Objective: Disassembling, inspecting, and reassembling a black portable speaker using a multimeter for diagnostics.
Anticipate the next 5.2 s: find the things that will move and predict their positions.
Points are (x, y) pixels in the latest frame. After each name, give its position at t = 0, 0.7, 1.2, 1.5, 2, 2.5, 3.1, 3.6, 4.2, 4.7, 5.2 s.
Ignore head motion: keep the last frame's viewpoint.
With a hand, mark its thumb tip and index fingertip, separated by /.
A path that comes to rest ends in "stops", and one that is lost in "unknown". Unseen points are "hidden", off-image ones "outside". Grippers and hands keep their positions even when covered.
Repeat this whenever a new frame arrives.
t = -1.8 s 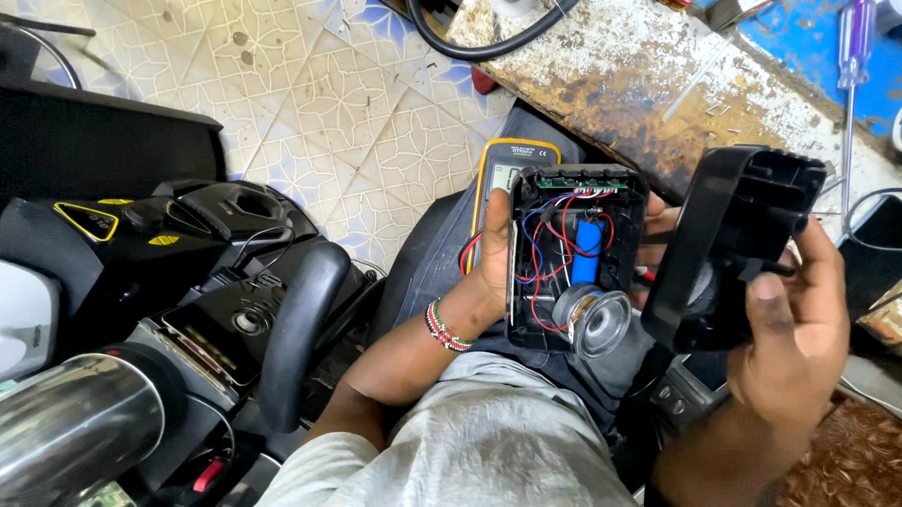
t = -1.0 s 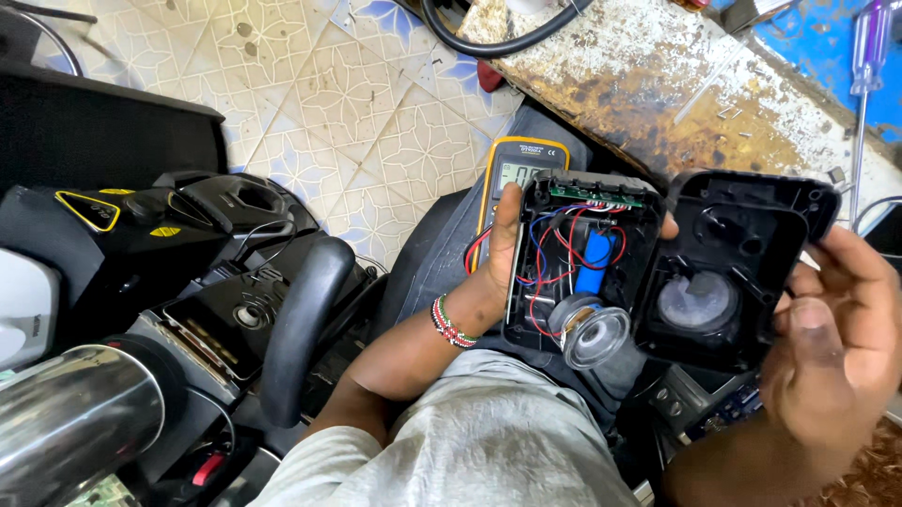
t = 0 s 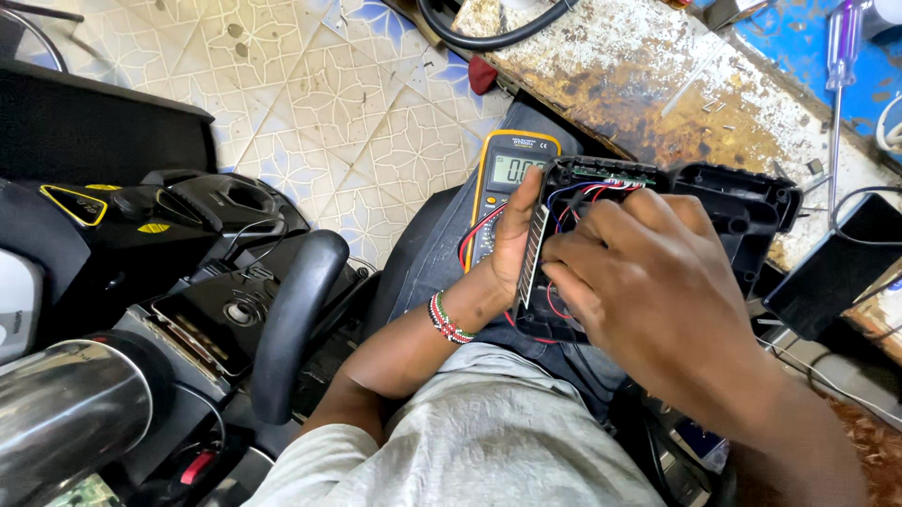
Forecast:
round metal speaker driver: hidden hidden (600, 335) (599, 333) (590, 297) (623, 333) (643, 343) (633, 352) (646, 319) (654, 307) (649, 294)
left hand: (538, 168)/(607, 186) (543, 171)/(608, 188) (547, 171)/(607, 187) (541, 167)/(617, 183) (527, 161)/(598, 175) (513, 188)/(581, 180) (509, 192)/(588, 183) (515, 190)/(578, 169) (522, 210)/(588, 182) (517, 221)/(571, 191) (521, 236)/(597, 201)
right hand: (549, 270)/(555, 260) (561, 271)/(565, 267) (586, 304)/(549, 279) (586, 293)/(558, 253) (582, 331)/(594, 268) (589, 332)/(635, 293) (596, 330)/(636, 309) (583, 347)/(600, 310) (614, 282)/(632, 264) (626, 275)/(642, 262) (607, 260)/(630, 250)

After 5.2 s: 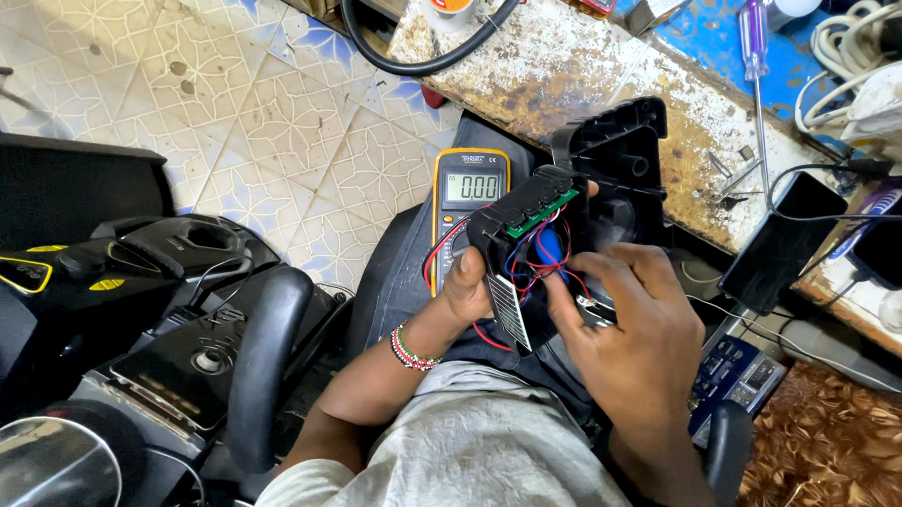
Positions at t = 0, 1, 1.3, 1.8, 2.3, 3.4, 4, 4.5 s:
black speaker housing with solar panel and blue battery: (527, 256) (518, 252) (515, 253) (510, 258) (514, 265) (506, 235) (511, 246) (515, 235)
black speaker cover shell: (620, 180) (620, 180) (620, 180) (620, 180) (633, 213) (629, 223) (587, 226) (606, 221)
round metal speaker driver: (599, 301) (640, 293) (630, 277) (621, 267) (620, 268) (609, 275) (574, 273) (586, 256)
left hand: (475, 255)/(546, 212) (450, 219)/(561, 172) (443, 213)/(556, 170) (437, 223)/(559, 176) (442, 238)/(561, 183) (453, 215)/(542, 159) (468, 211)/(534, 179) (480, 201)/(555, 161)
right hand: (556, 272)/(576, 261) (620, 342)/(625, 269) (629, 333)/(617, 252) (621, 309)/(634, 244) (610, 309)/(640, 251) (599, 274)/(689, 211) (573, 268)/(647, 209) (591, 262)/(667, 240)

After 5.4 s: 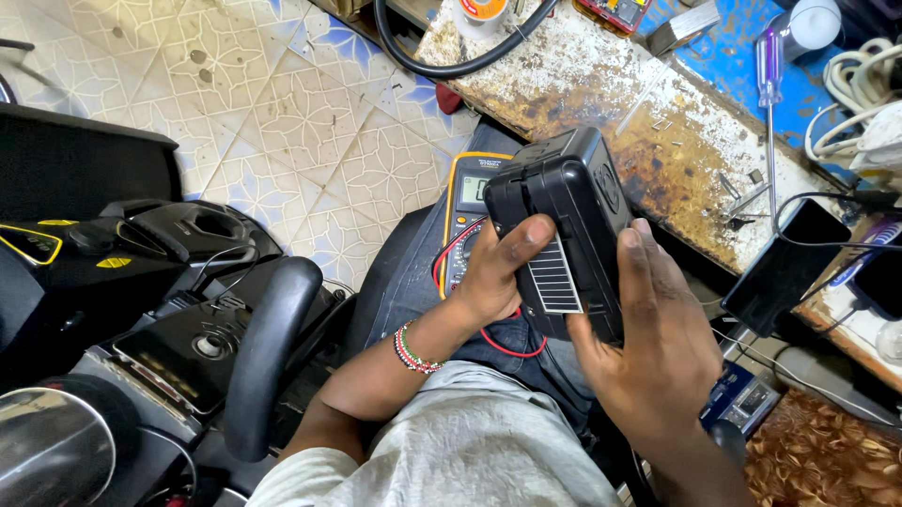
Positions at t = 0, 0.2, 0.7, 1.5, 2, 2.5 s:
black speaker housing with solar panel and blue battery: (528, 253) (530, 249) (524, 240) (532, 246) (510, 237) (527, 324)
black speaker cover shell: (589, 225) (584, 227) (576, 224) (587, 235) (560, 221) (539, 282)
left hand: (547, 225)/(567, 189) (536, 208)/(564, 188) (531, 197)/(554, 177) (556, 214)/(541, 172) (539, 197)/(527, 164) (460, 339)/(449, 210)
right hand: (580, 295)/(633, 241) (573, 307)/(621, 225) (579, 325)/(598, 211) (578, 342)/(609, 229) (500, 312)/(596, 221) (562, 346)/(594, 236)

